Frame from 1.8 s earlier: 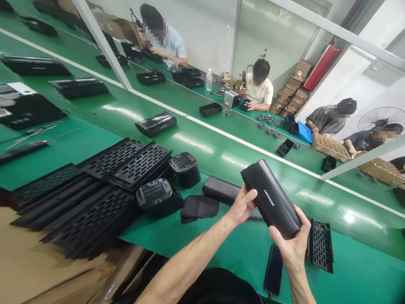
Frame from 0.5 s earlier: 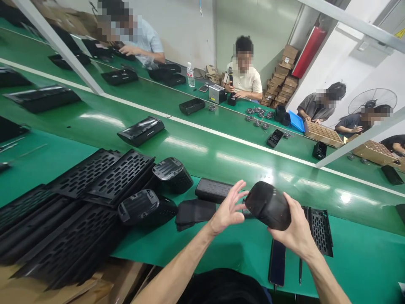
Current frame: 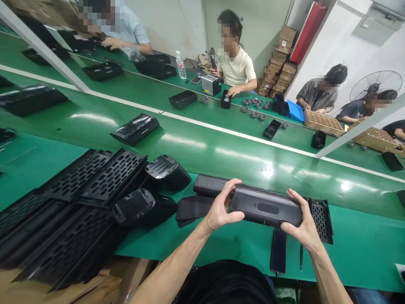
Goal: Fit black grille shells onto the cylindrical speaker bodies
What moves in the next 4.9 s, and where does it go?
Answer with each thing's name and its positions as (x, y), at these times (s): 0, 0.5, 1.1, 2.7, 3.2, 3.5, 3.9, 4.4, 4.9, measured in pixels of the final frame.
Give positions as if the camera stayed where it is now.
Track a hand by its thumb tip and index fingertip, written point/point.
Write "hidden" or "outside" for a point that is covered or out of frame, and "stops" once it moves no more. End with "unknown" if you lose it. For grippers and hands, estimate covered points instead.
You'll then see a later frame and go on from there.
black speaker with grille and white logo: (266, 207) (263, 208) (260, 233) hidden hidden hidden hidden (357, 250) hidden
black perforated grille shell: (253, 203) (253, 203) (253, 203) (259, 201) (242, 229) (242, 229) (242, 229) (242, 229) (242, 232)
black mesh fabric sheet: (194, 208) (194, 208) (194, 208) (194, 208) (194, 208) (196, 204) (201, 208) (242, 229) (242, 233)
left hand: (243, 215)/(241, 182) (239, 205)/(238, 185) (242, 219)/(238, 206) (245, 204)/(243, 211) (222, 229)/(221, 237) (209, 204)/(208, 206) (217, 216)/(217, 221) (228, 228)/(227, 225) (228, 221)/(225, 223)
right hand: (282, 221)/(292, 192) (279, 221)/(287, 198) (279, 233)/(280, 221) unknown

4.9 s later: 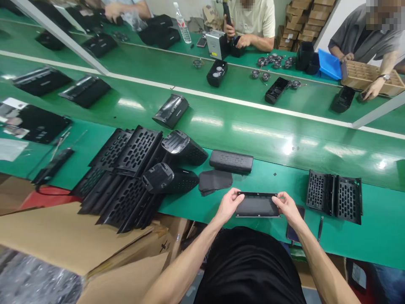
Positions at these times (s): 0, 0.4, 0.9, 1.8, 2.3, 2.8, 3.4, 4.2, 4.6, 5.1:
black perforated grille shell: (258, 205) (258, 212) (259, 216) (225, 206) (189, 229) (138, 263) (260, 212) (271, 206) (276, 186) (295, 178)
black mesh fabric sheet: (258, 206) (258, 213) (259, 217) (221, 207) (185, 232) (134, 265) hidden hidden hidden hidden
black cylindrical speaker body: (168, 180) (168, 180) (168, 180) (168, 180) (175, 175) (209, 186) (292, 213) (288, 202) (275, 187) (293, 185)
left hand: (243, 194)/(241, 196) (238, 202)/(237, 194) (233, 214)/(238, 194) (196, 247)/(219, 196) unknown
right hand: (273, 196)/(277, 199) (282, 203)/(285, 201) (284, 205)/(286, 199) (255, 197)/(259, 194) (168, 190)/(188, 163) unknown

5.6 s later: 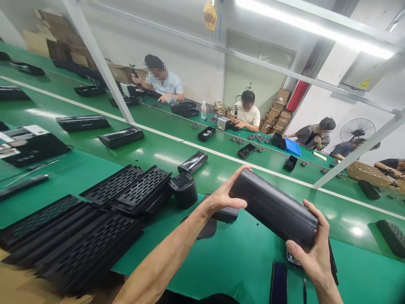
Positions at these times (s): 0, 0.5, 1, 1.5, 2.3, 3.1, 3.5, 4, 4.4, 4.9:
black perforated grille shell: (276, 201) (276, 197) (271, 221) (267, 232) (260, 249) (251, 288) (253, 286) outside (263, 245) (263, 237)
black cylindrical speaker body: (273, 208) (277, 206) (274, 221) (270, 228) (265, 240) (257, 271) (256, 278) (271, 288) (262, 241) (263, 232)
left hand: (246, 206)/(250, 166) (248, 204)/(248, 170) (244, 223)/(249, 191) (244, 232)/(248, 199) (246, 241)/(245, 214) (240, 259)/(239, 236) (241, 263)/(240, 240) (245, 247)/(256, 229) (253, 234)/(253, 235) (251, 234)/(250, 234)
right hand: (288, 236)/(308, 205) (300, 233)/(311, 201) (279, 241)/(286, 206) (287, 249)/(298, 217) (279, 259)/(286, 238) (279, 272)/(279, 260) (277, 274)/(273, 273) (298, 277)/(269, 291) (268, 242)/(274, 235) (272, 231)/(270, 226)

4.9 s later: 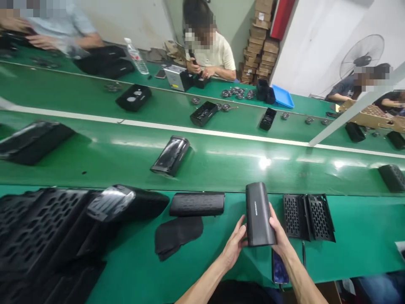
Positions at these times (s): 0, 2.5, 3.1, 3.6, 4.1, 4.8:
black perforated grille shell: (261, 215) hidden (375, 180) stops
black cylindrical speaker body: (260, 215) hidden (371, 178) stops
black cylindrical speaker body: (170, 156) (250, 256) (245, 260) (238, 266) stops
black perforated grille shell: (295, 216) (295, 216) (295, 216) (296, 216) (266, 212) (253, 215)
black mesh fabric sheet: (179, 232) (179, 232) (179, 232) (179, 232) (182, 229) (221, 235)
left hand: (245, 225)/(247, 216) (244, 277)/(248, 238) (238, 269)/(239, 240) (222, 241)/(222, 236) (192, 227)/(190, 232) (223, 241)/(222, 248)
right hand: (269, 217)/(267, 204) (272, 211)/(271, 207) (305, 236)/(306, 236) (290, 232)/(290, 239) (272, 229)/(275, 235) (228, 234)/(229, 228)

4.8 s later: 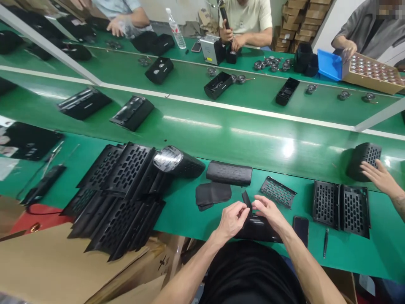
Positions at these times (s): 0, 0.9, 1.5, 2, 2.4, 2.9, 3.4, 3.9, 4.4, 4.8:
black perforated grille shell: (278, 192) (280, 193) (281, 199) (284, 208) (285, 215) (284, 220) (282, 222) stops
black mesh fabric sheet: (247, 203) (279, 198) (280, 202) (281, 212) (283, 223) stops
left hand: (248, 208)/(247, 214) (268, 190)/(269, 183) (272, 189)/(270, 188) (270, 203)/(268, 189) (267, 209)/(266, 191) (266, 203)/(263, 197) (264, 202)/(262, 198) (259, 205)/(260, 197) (255, 217)/(258, 195) (255, 220)/(259, 196)
right hand: (254, 203)/(253, 199) (287, 201)/(292, 200) (293, 195)/(296, 195) (296, 205)/(298, 199) (302, 217)/(302, 207) (305, 220)/(302, 212) (303, 218)/(299, 212) (306, 218)/(300, 212) (310, 220)/(303, 210) (310, 218)/(303, 210)

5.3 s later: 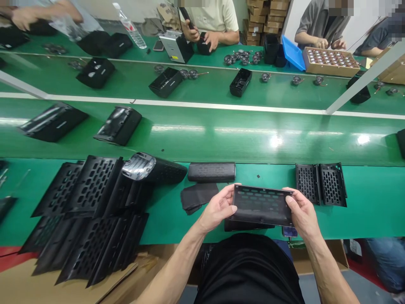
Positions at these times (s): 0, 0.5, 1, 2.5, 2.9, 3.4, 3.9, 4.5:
black cylindrical speaker body: (247, 225) (247, 225) (247, 225) (247, 225) (247, 225) (252, 217) (307, 214) (271, 221)
black perforated grille shell: (262, 205) (261, 203) (261, 203) (230, 212) (230, 210) (199, 211) (216, 207) (240, 202)
black mesh fabric sheet: (262, 206) (261, 204) (261, 204) (230, 212) (230, 210) (199, 211) (216, 207) hidden
left hand: (238, 207)/(240, 185) (238, 206)/(241, 186) (238, 205)/(240, 187) (204, 216)/(244, 201) (200, 212)/(237, 199) (164, 215)/(206, 185) (187, 204)/(227, 185) (224, 205)/(251, 181)
right hand: (287, 195)/(283, 190) (283, 192)/(280, 191) (283, 192)/(279, 190) (241, 226)/(229, 217) (263, 206)/(256, 199) (259, 230)/(251, 202) (316, 235)/(283, 200) (272, 207)/(283, 160)

